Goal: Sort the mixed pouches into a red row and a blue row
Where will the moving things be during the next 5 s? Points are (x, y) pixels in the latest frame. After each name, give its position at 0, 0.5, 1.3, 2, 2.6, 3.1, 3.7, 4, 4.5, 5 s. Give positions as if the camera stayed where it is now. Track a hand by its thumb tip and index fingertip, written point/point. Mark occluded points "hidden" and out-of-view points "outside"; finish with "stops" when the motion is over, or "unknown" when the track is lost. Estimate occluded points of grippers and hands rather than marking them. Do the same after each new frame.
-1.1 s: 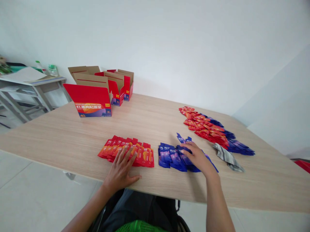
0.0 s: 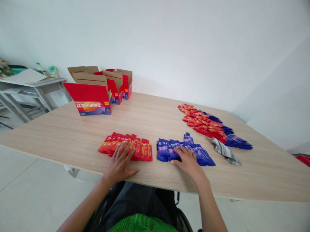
blue pouch: (188, 139) (188, 139) (188, 139) (188, 137) (192, 135) (200, 153) (199, 152) hidden hidden hidden
blue pouch: hidden hidden hidden hidden (169, 133) (169, 133) (169, 133) (169, 133) (168, 131) (185, 143)
right hand: (174, 159)/(173, 149) (174, 160)/(174, 149) (172, 164)/(171, 148) (184, 140)/(189, 138) (191, 134)/(192, 135) (202, 149)/(202, 148) (201, 148)/(198, 147) (178, 137)/(174, 135) (168, 135)/(165, 134) (178, 150)/(173, 147)

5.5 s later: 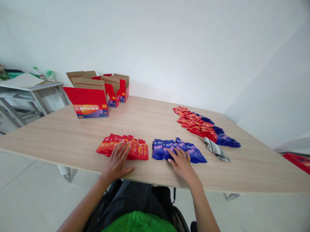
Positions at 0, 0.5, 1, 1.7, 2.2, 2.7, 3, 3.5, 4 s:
left hand: (132, 164)/(131, 145) (133, 165)/(131, 146) (134, 176)/(134, 161) (140, 184)/(142, 176) stops
right hand: (170, 159)/(167, 150) (169, 161)/(168, 149) (169, 162)/(169, 150) (158, 174)/(157, 175) (158, 174)/(158, 175) (158, 174)/(157, 175) (158, 174)/(157, 175) (158, 171)/(157, 173) (161, 134)/(161, 135)

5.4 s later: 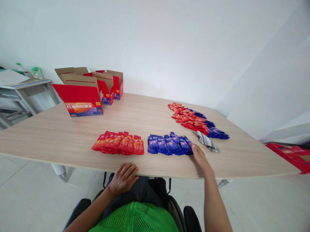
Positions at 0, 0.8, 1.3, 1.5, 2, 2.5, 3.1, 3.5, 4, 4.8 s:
right hand: (193, 145)/(189, 144) (187, 143)/(187, 139) (176, 143)/(177, 141) (176, 142)/(176, 138) (172, 137)/(174, 136) (172, 135)/(177, 134) (176, 142)/(180, 145) (183, 135)/(184, 134) (184, 141)/(184, 140) (186, 142)/(186, 142)

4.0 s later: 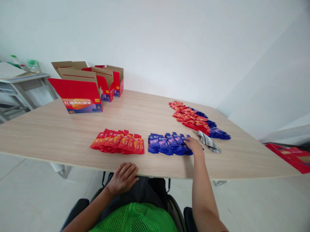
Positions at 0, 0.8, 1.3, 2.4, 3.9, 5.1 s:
right hand: (185, 140)/(185, 140) (187, 142)/(187, 142) (156, 149)/(157, 140) (136, 173)/(138, 170) (198, 153)/(197, 146) (195, 151)/(192, 144)

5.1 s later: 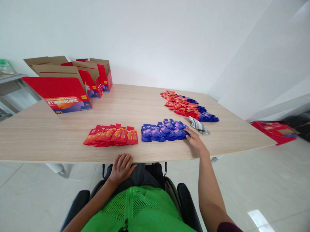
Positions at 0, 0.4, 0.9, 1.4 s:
right hand: (186, 136)/(183, 130) (181, 139)/(181, 135) (179, 138)/(179, 136) (174, 139)/(175, 139)

